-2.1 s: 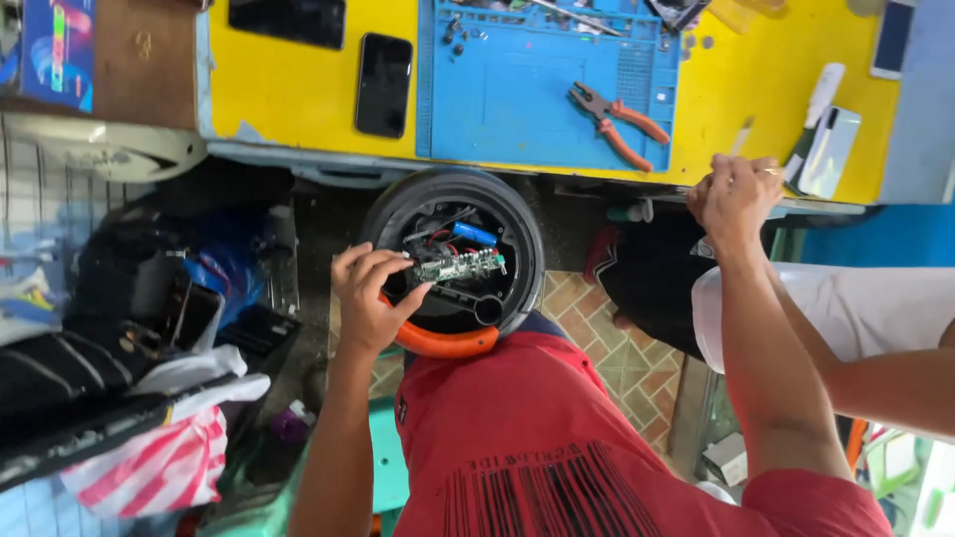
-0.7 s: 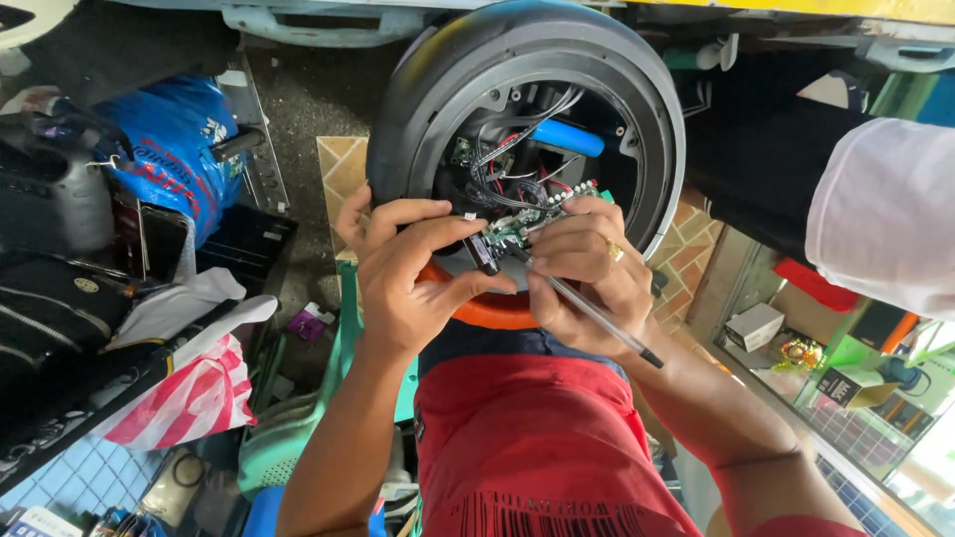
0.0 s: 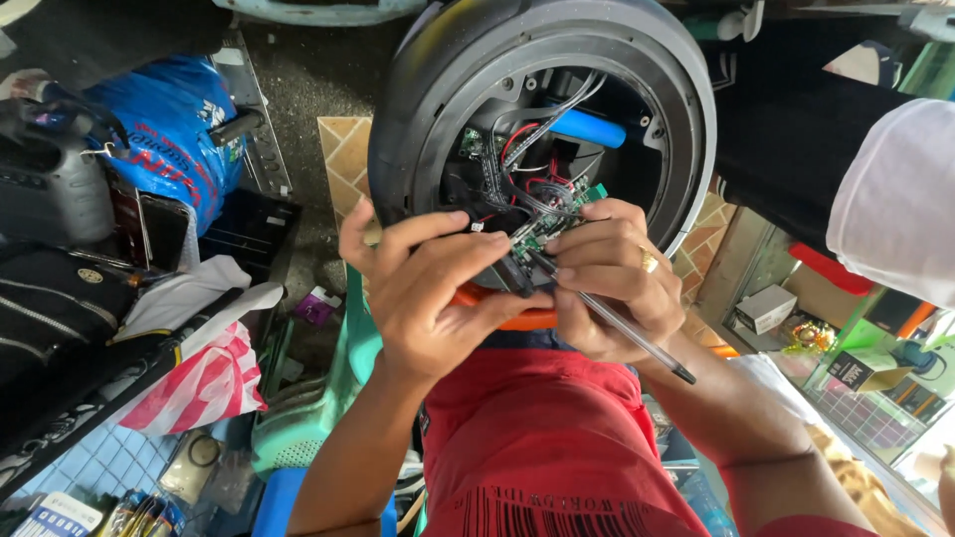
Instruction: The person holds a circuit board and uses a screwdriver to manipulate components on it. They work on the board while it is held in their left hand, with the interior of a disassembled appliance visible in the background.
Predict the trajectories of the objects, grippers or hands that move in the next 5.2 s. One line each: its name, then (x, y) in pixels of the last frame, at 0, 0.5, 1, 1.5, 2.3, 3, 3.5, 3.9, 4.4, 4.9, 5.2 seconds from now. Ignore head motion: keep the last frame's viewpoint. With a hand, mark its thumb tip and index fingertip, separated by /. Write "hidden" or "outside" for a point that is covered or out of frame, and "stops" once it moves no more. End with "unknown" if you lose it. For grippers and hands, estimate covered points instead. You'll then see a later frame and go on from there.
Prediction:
green circuit board: (543, 231) (564, 232) (563, 229) (560, 227) (558, 226) (556, 226) stops
clear pen-like tool with black ends: (612, 318) (644, 344) (637, 353) (633, 354) (634, 350) (628, 351) (627, 349) stops
left hand: (535, 297)/(502, 249) (571, 303)/(534, 286) (570, 303)/(541, 286) (566, 297)/(546, 283) stops
right hand: (559, 287)/(567, 284) (588, 326)/(588, 303) (587, 327)/(587, 311) (591, 332)/(583, 307) (587, 329)/(578, 306) (583, 322)/(571, 309) stops

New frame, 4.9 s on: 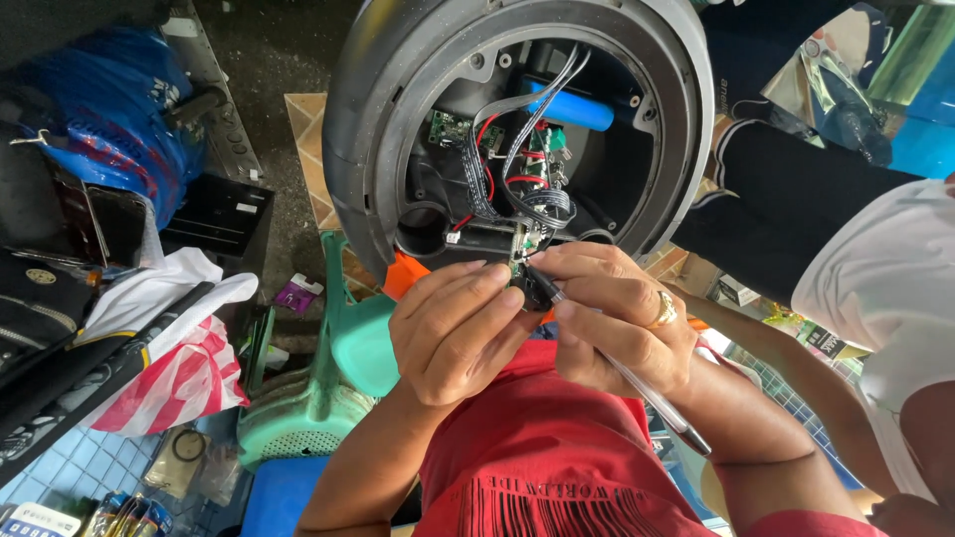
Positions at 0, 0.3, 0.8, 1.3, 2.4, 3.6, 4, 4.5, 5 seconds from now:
green circuit board: (534, 224) (533, 224) (532, 223) (532, 223) (530, 221) (511, 228) (514, 223) stops
clear pen-like tool with black ends: (618, 361) (618, 362) (618, 361) (618, 359) (619, 355) (609, 333) (594, 325) (588, 320) (586, 319)
left hand: (544, 305)/(522, 293) (545, 307)/(520, 290) (547, 308)/(521, 289) (547, 307)/(520, 291) (548, 299)/(520, 289) (481, 302)/(415, 243) (487, 304)/(420, 257) stops
right hand: (568, 331)/(552, 318) (569, 335)/(552, 318) (568, 329)/(552, 316) (571, 331)/(553, 315) (571, 331)/(552, 317) (548, 300)/(550, 293) (538, 280)/(539, 279) (530, 276)/(530, 275) (528, 280)/(528, 273)

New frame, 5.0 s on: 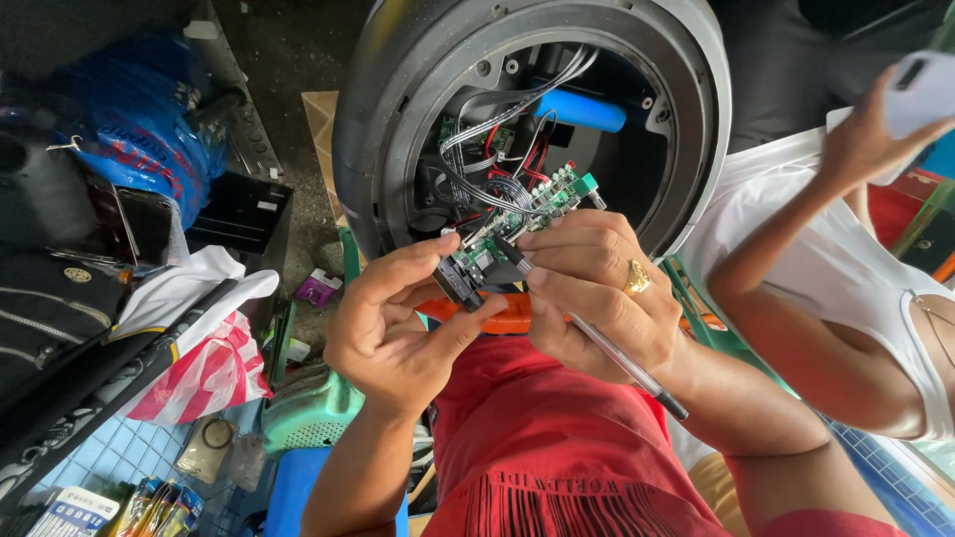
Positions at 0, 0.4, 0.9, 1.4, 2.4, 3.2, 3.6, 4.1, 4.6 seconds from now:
green circuit board: (515, 227) (514, 227) (513, 227) (512, 225) (509, 226) (498, 247) (499, 257) (519, 274) (523, 258)
clear pen-like tool with black ends: (591, 328) (591, 327) (591, 327) (591, 325) (588, 322) (614, 266) (594, 300) (654, 279) (697, 255)
left hand: (497, 308)/(425, 264) (495, 307)/(425, 265) (495, 308)/(425, 263) (494, 308)/(423, 264) (489, 303)/(421, 264) (458, 298)/(409, 248) (446, 288)/(465, 245) (501, 299)/(434, 246) (487, 292)/(439, 235)
right hand: (532, 289)/(533, 282) (535, 287)/(533, 281) (534, 281)/(532, 282) (533, 284)/(531, 279) (531, 280)/(528, 279) (551, 241)/(559, 242) (537, 269)/(543, 285) (566, 260)/(605, 262) (647, 229)/(627, 159)

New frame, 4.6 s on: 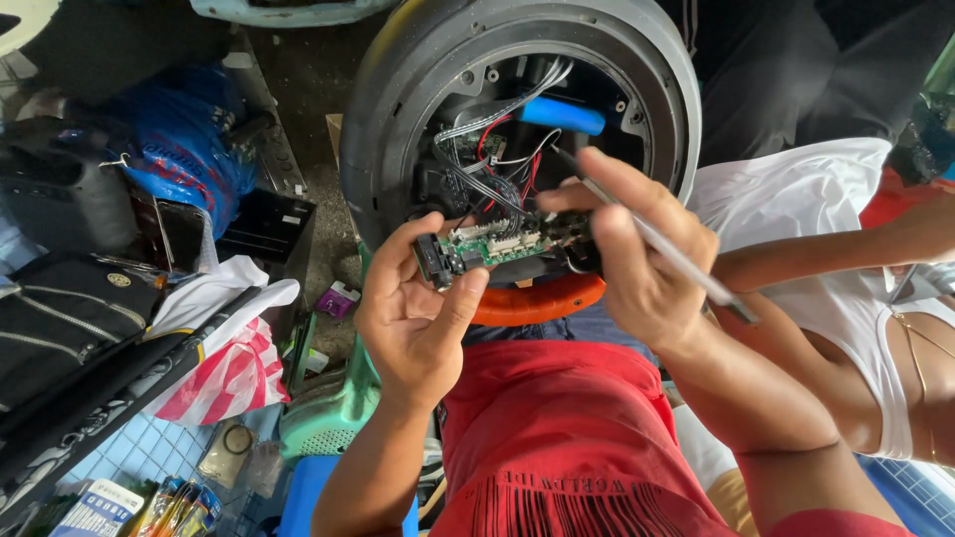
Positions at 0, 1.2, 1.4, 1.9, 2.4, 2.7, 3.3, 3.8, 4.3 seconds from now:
clear pen-like tool with black ends: (655, 236) (604, 319) (607, 318) (607, 313) (606, 312) (608, 311) (608, 310) (663, 301) (649, 309)
right hand: (609, 213)/(592, 153) (538, 283)/(547, 285) (541, 284)/(546, 283) (540, 280)/(545, 279) (541, 275)/(545, 283) (543, 274)/(548, 283) (544, 270)/(546, 280) (595, 271)/(601, 264) (576, 267)/(584, 270)

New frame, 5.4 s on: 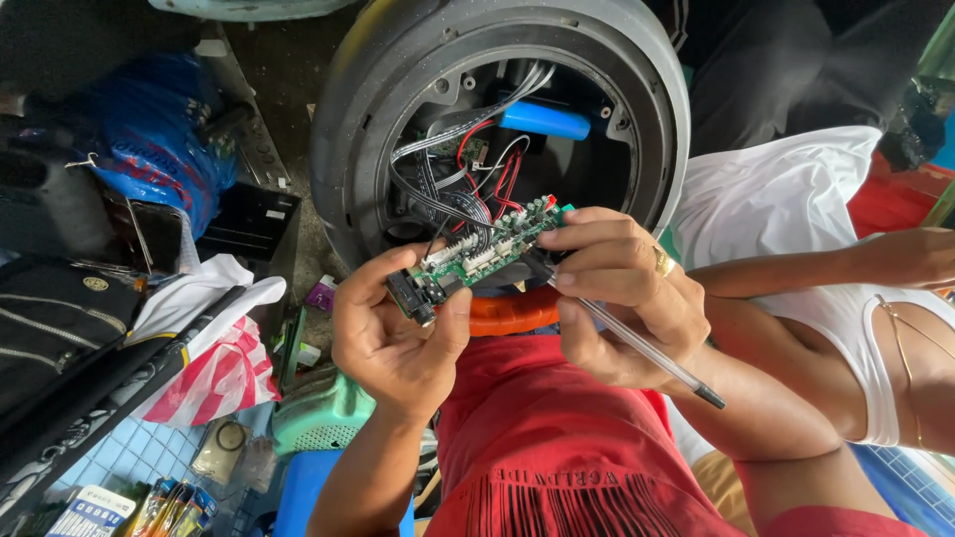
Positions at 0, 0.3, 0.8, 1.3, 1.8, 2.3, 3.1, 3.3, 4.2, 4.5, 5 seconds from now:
clear pen-like tool with black ends: (622, 330) (644, 322) (640, 303) (644, 308) (648, 313) (657, 300) (650, 314) (648, 316) (623, 339) stops
left hand: (462, 294)/(406, 259) (448, 291)/(393, 253) (444, 289)/(395, 246) (461, 289)/(400, 245) (453, 283)/(392, 234) (465, 284)/(408, 238) (467, 288)/(409, 237) (466, 288)/(409, 240) (477, 287)/(414, 255) stops
right hand: (562, 300)/(566, 287) (586, 294)/(594, 277) (586, 281)/(595, 262) (588, 282)/(594, 267) (584, 286)/(595, 275) (590, 281)/(587, 268) (549, 288)/(564, 278) (550, 288)/(564, 278) (546, 299)/(562, 296) (545, 294)/(558, 295) (541, 293)/(552, 295)

